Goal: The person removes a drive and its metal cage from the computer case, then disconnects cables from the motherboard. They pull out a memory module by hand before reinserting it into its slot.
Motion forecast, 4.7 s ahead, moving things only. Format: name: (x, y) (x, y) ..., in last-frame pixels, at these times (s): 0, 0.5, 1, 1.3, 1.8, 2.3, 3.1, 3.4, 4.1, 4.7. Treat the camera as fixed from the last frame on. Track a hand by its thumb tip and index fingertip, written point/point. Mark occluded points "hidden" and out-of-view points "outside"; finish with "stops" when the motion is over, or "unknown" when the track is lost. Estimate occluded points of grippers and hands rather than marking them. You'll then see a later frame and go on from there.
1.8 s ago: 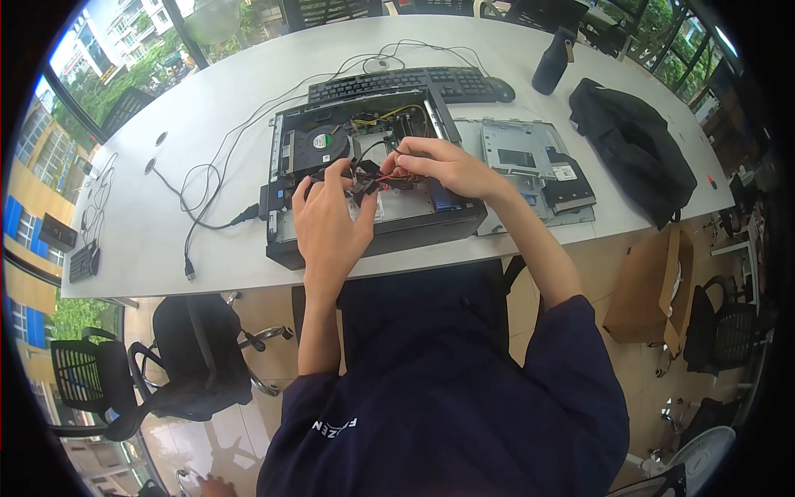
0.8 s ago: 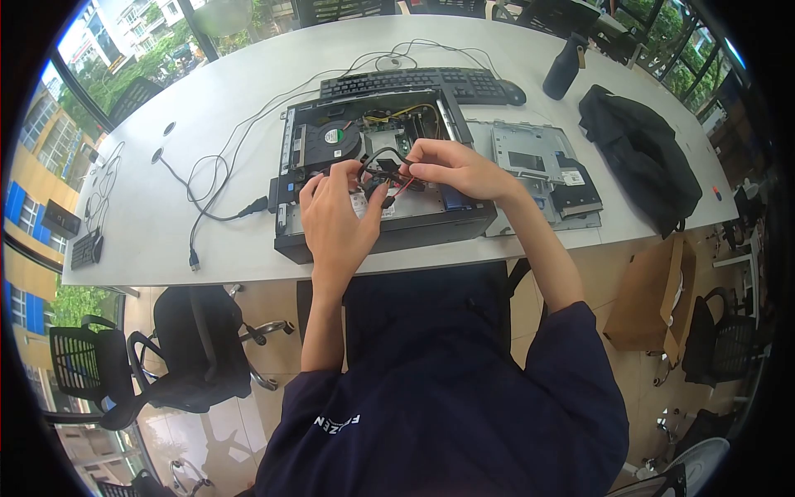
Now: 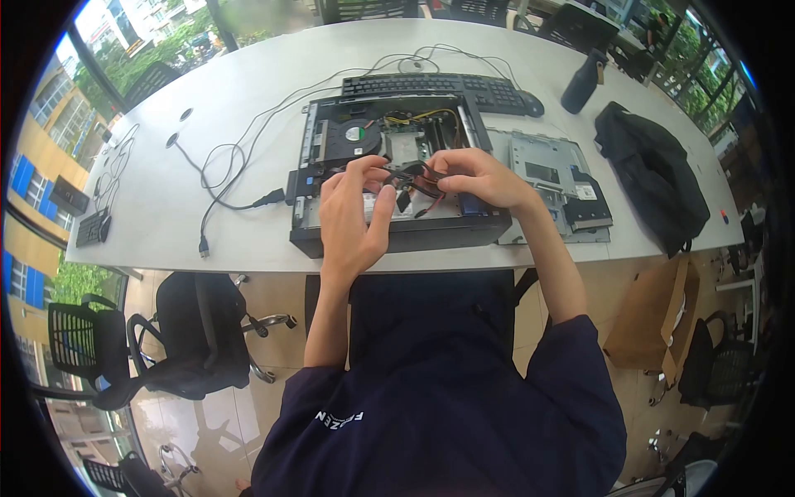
bundle of black and colored internal cables: (411, 181) (407, 177) (405, 172) (396, 173) (421, 212) (430, 204) (408, 222) stops
left hand: (391, 191)/(378, 162) (373, 178)/(369, 158) (338, 175)/(330, 166) (332, 175)/(321, 166) (363, 197)/(374, 215) (409, 223)/(420, 186) (398, 233)/(402, 222) stops
right hand: (440, 184)/(447, 185) (431, 181)/(439, 184) (433, 177)/(439, 173) (439, 161)/(431, 141) (446, 180)/(441, 198) (441, 196)/(446, 210) (437, 116)/(423, 111) (443, 121)/(424, 108) (435, 120)/(425, 109) (446, 180)/(427, 136)

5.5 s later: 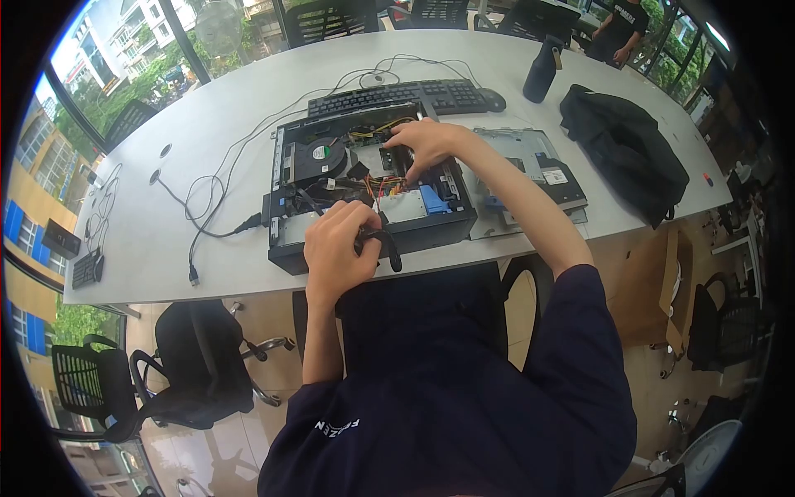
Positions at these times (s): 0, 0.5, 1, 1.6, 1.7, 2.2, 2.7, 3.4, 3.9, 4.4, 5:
bundle of black and colored internal cables: (383, 231) (382, 232) (382, 233) (377, 198) stops
left hand: (367, 239)/(369, 228) (369, 237)/(371, 227) (366, 239)/(369, 230) (361, 395)/(302, 372) outside unknown
right hand: (414, 186)/(387, 145) (412, 188)/(386, 153) (393, 165)/(390, 149) (387, 160)/(391, 154) (388, 162)/(390, 155) (389, 162)/(391, 156) (393, 145)/(388, 139) (395, 142)/(393, 133) (399, 145)/(396, 138) (401, 147)/(398, 138) (396, 132)/(388, 120)

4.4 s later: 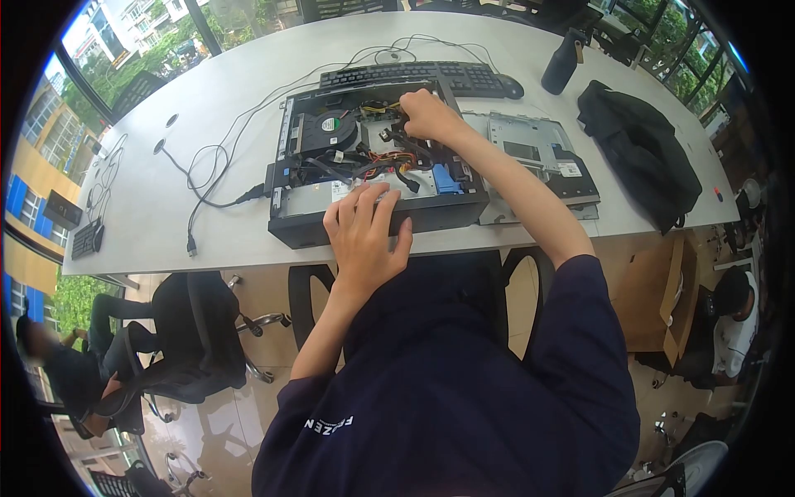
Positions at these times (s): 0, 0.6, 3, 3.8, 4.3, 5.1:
right hand: (414, 124)/(411, 115) (410, 109)/(402, 97) (407, 119)/(404, 105) (408, 118)/(404, 109) (406, 119)/(404, 114) (424, 169)/(404, 130)

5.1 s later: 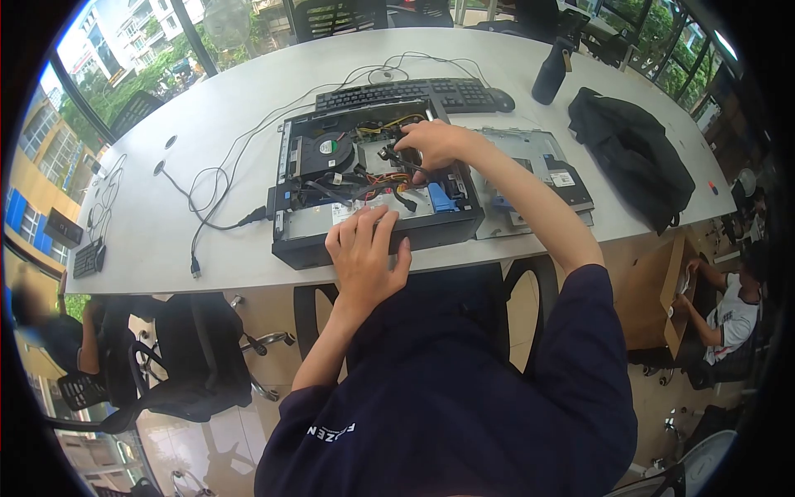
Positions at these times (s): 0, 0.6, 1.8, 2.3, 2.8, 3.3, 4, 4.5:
right hand: (421, 187)/(399, 150) (408, 141)/(401, 132) (422, 111)/(409, 106) (416, 121)/(394, 117) (413, 124)/(392, 114) (418, 181)/(405, 154) (423, 187)/(402, 152) (410, 139)/(406, 132)

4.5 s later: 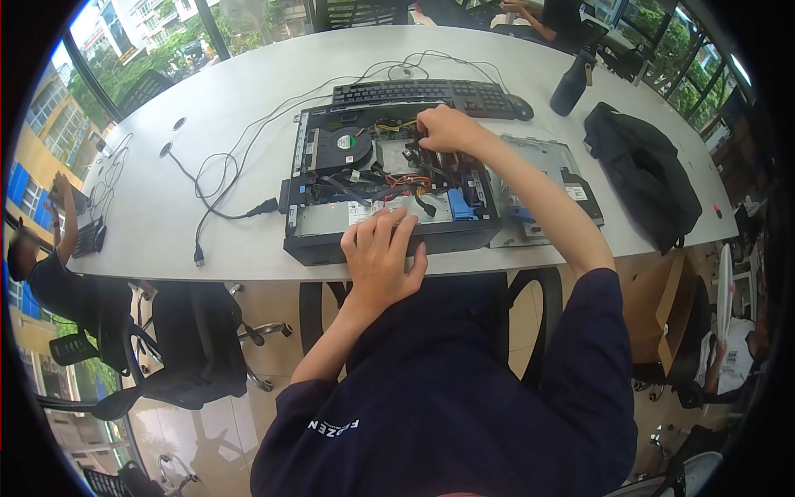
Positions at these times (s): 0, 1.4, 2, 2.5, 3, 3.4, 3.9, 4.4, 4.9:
RAM memory module: (445, 154) (445, 155) (448, 153) (451, 159) (449, 159) (451, 161) (573, 147) (578, 194) (573, 190)
right hand: (429, 141)/(426, 133) (446, 151)/(445, 135) (447, 150)/(447, 135) (447, 150)/(446, 135) (447, 150)/(446, 134) (452, 145)/(445, 137) (578, 142)/(578, 135) (583, 187)/(581, 181) (578, 184)/(581, 179)

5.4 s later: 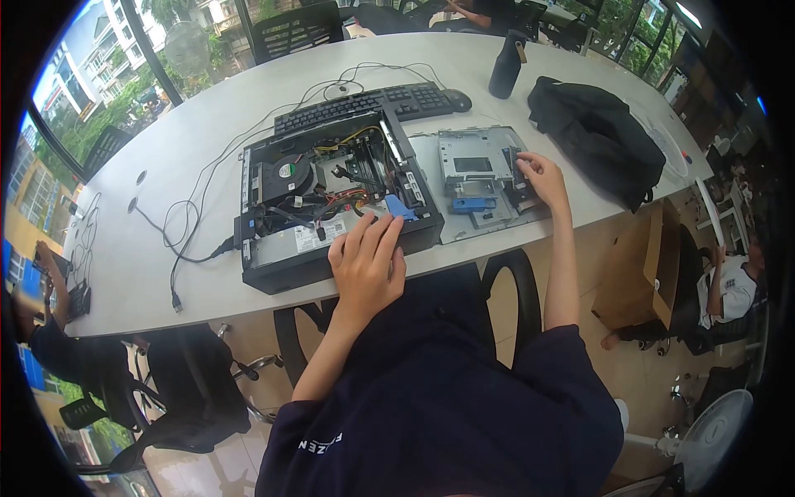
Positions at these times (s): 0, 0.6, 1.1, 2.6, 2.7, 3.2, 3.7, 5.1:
right hand: (521, 164)/(521, 159) (357, 133)/(349, 128) (366, 143)/(362, 138) (359, 150)/(366, 140) (358, 150)/(364, 139) (387, 191)/(365, 168) (386, 194)/(363, 171) (384, 191)/(358, 173)

